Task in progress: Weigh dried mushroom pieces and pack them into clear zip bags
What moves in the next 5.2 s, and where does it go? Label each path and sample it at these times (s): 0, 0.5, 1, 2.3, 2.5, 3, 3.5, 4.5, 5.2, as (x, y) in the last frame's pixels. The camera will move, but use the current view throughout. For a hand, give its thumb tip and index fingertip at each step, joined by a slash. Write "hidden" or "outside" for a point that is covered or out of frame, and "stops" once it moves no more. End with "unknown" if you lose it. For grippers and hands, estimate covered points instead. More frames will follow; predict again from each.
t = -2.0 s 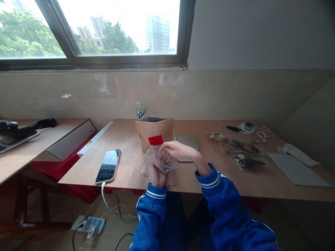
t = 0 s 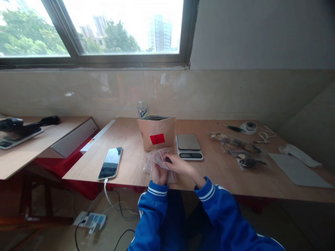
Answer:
clear zip bag with red seal: (160, 159) (160, 156) (163, 156) (166, 154) (168, 153) (170, 154) (204, 169) (232, 190) (174, 170)
dark dried mushroom slice: (168, 160) (170, 148) (165, 117) (160, 119) hidden hidden hidden hidden hidden
left hand: (156, 158)/(157, 152) (156, 156)/(159, 149) (157, 155)/(161, 149) (159, 156)/(162, 150) (160, 155)/(163, 150) (161, 155)/(165, 150) (179, 163)/(179, 160) (193, 179)/(192, 173) (157, 166)/(150, 161)
right hand: (165, 163)/(162, 162) (165, 148)/(164, 147) (163, 117)/(160, 117) (156, 116)/(153, 117) (150, 119)/(151, 112) (169, 139)/(171, 128) (199, 154)/(195, 155) (208, 159)/(199, 161) (233, 172)/(232, 166)

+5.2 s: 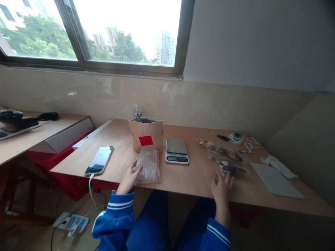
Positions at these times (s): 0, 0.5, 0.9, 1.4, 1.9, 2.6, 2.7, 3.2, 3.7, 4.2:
clear zip bag of large mushroom slices: (230, 168) (230, 168) (230, 168) (212, 162) (169, 176) (166, 174) (167, 175) (171, 176) (179, 172) (183, 168)
left hand: (142, 165)/(137, 161) (147, 167)/(148, 162) (146, 165)/(150, 163) (157, 166)/(159, 163) (160, 172)/(156, 176) (165, 168)/(165, 176) (167, 169)/(165, 178) (170, 170)/(171, 179) (164, 166)/(162, 177) (167, 165)/(167, 170)
right hand: (214, 177)/(215, 172) (217, 176)/(219, 170) (217, 178)/(220, 170) (218, 163)/(220, 155) (185, 161)/(186, 154) (166, 170)/(163, 171) (167, 170)/(164, 171) (170, 173)/(170, 175) (193, 162)/(195, 167) (203, 161)/(203, 165)

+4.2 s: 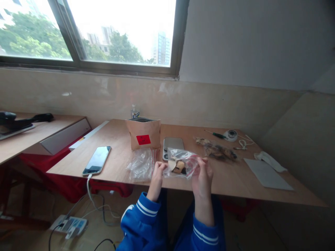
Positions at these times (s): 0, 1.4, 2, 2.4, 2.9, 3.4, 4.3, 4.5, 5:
clear zip bag of large mushroom slices: (180, 165) (147, 154) stops
tan dried mushroom piece: hidden (148, 149) (148, 152) (151, 143) (141, 118) hidden hidden hidden hidden
left hand: (164, 162)/(165, 168) (145, 151)/(150, 148) stops
right hand: (198, 158)/(199, 161) (145, 156)/(144, 149) (144, 157)/(143, 154) (150, 145)/(146, 143) (141, 117)/(138, 115) (136, 120)/(131, 117) (148, 155)/(144, 155) (144, 161)/(141, 152) (146, 153)/(145, 150)

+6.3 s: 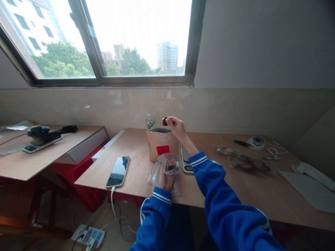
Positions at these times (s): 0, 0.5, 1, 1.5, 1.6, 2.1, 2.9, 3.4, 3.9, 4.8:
clear zip bag of large mushroom slices: (171, 165) (171, 165) (170, 165) (171, 165) (170, 165) (172, 171) (174, 164) (174, 166) (176, 165) (212, 171)
dark dried mushroom slice: (171, 167) (171, 168) (171, 168) (171, 167) (171, 168) (175, 171) (171, 121) (165, 130) hidden hidden
left hand: (167, 161)/(170, 159) (166, 161)/(170, 159) (166, 161)/(171, 160) (167, 161)/(171, 159) (167, 161)/(171, 159) (168, 162)/(176, 161) (168, 161)/(172, 158) (169, 162)/(172, 158) (168, 161)/(173, 158) (204, 172)/(203, 169)
right hand: (166, 119)/(164, 120) (161, 119)/(159, 117) (159, 129)/(154, 129) (157, 128)/(152, 121) (160, 126)/(155, 121) (175, 171)/(167, 170) (173, 123)/(171, 122) (163, 130)/(159, 130) (177, 147)/(174, 143) (214, 178)/(216, 172)

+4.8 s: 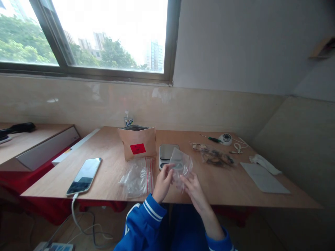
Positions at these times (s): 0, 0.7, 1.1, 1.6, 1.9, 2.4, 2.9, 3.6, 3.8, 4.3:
clear zip bag of large mushroom slices: (180, 168) (142, 174) (136, 176) stops
clear zip bag of dark mushroom pieces: (210, 156) (210, 156) (209, 156) (173, 173) (158, 169) (151, 166) (165, 180) (169, 182) (166, 184) (157, 185)
left hand: (174, 170)/(175, 166) (134, 172)/(125, 165) (141, 181)/(139, 174) (165, 173)/(164, 167) (155, 170)/(154, 168) (157, 172)/(156, 174) (150, 173)/(149, 179) (162, 180)/(165, 173) (160, 176)/(159, 170) (146, 176)/(154, 170)
right hand: (183, 175)/(187, 169) (212, 156)/(218, 150) (218, 154)/(216, 153) (185, 166)/(183, 163) (168, 169)/(169, 166) (157, 175)/(157, 177) (184, 169)/(184, 175) (183, 170)/(184, 169) (177, 175)/(177, 171) (163, 186)/(160, 175)

